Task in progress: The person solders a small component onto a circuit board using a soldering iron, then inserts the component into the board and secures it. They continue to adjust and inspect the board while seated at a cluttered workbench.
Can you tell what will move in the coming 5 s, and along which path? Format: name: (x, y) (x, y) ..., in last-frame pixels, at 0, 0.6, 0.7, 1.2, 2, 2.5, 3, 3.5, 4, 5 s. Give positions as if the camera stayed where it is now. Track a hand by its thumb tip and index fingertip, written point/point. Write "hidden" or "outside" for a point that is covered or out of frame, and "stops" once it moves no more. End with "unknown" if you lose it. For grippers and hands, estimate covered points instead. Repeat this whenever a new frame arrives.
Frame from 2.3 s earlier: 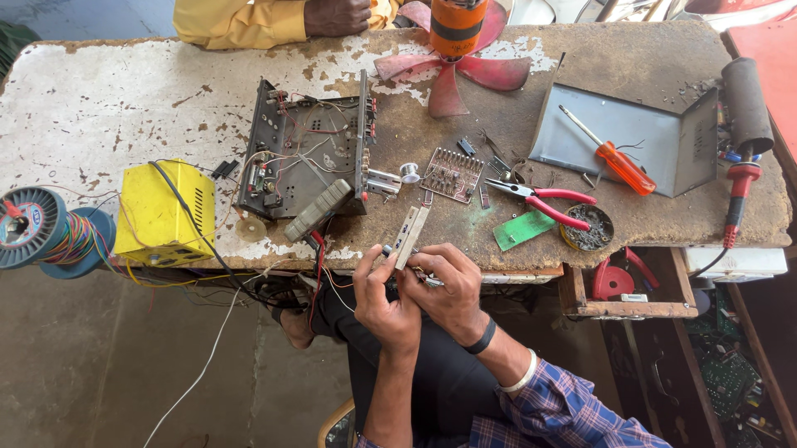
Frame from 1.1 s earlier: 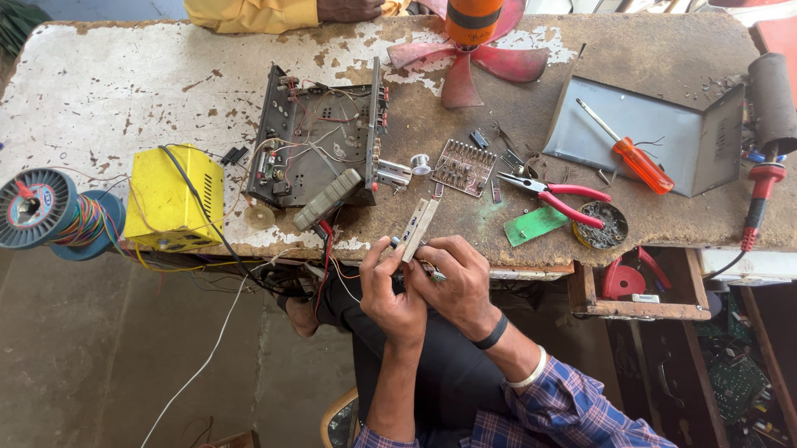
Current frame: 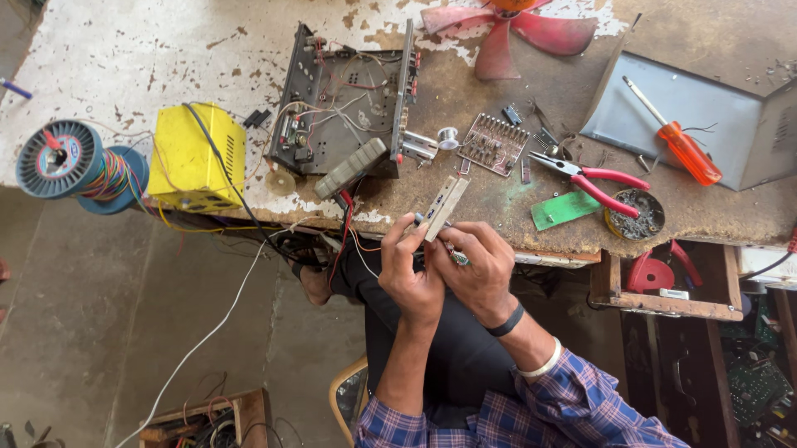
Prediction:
brown circuit board with metal heat sink: (443, 209) (445, 229) (442, 231) (441, 240) (440, 245) (451, 237) (454, 235) (460, 239) (447, 240) (450, 238)
orange-handled screwdriver: (674, 136) hidden hidden hidden hidden (667, 131) (650, 158) (534, 188) (500, 233) (465, 235)
left hand: (434, 236)/(423, 227) (437, 258)/(443, 248) (431, 266)/(436, 254) (437, 283)/(445, 272) (435, 284)/(445, 277) (447, 273)/(456, 263) (449, 269)/(455, 258) (453, 274)/(460, 260) (441, 277)/(450, 269) (446, 278)/(451, 273)
right hand: (434, 240)/(443, 233) (464, 261)/(478, 228) (462, 264)/(476, 233) (454, 279)/(488, 228) (462, 278)/(474, 237) (670, 160)/(700, 147) (671, 152)/(683, 139) (522, 205)/(535, 174) (475, 249)/(477, 221) (448, 264)/(454, 246)

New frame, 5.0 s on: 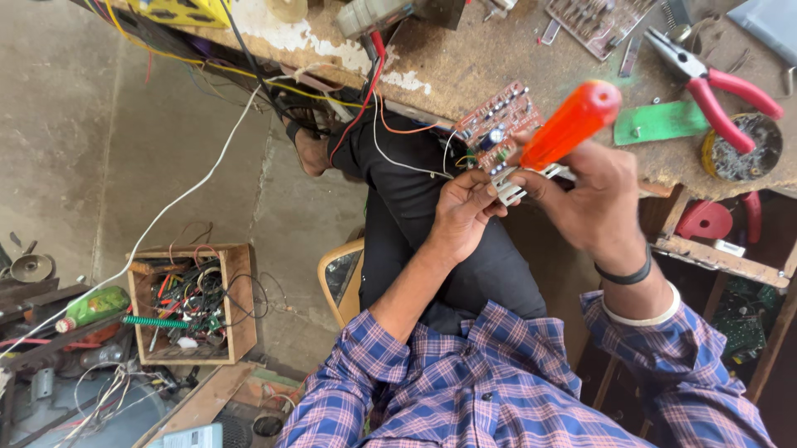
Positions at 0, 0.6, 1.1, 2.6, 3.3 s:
brown circuit board with metal heat sink: (507, 141) (508, 137) (515, 138) (526, 142) (511, 126)
orange-handled screwdriver: (548, 147) (552, 150) (541, 161) (578, 163) (584, 184)
right hand: (511, 179)/(526, 157) (532, 176)/(545, 151) (525, 186)/(537, 163) (538, 190)/(567, 113) (562, 204)/(595, 132)

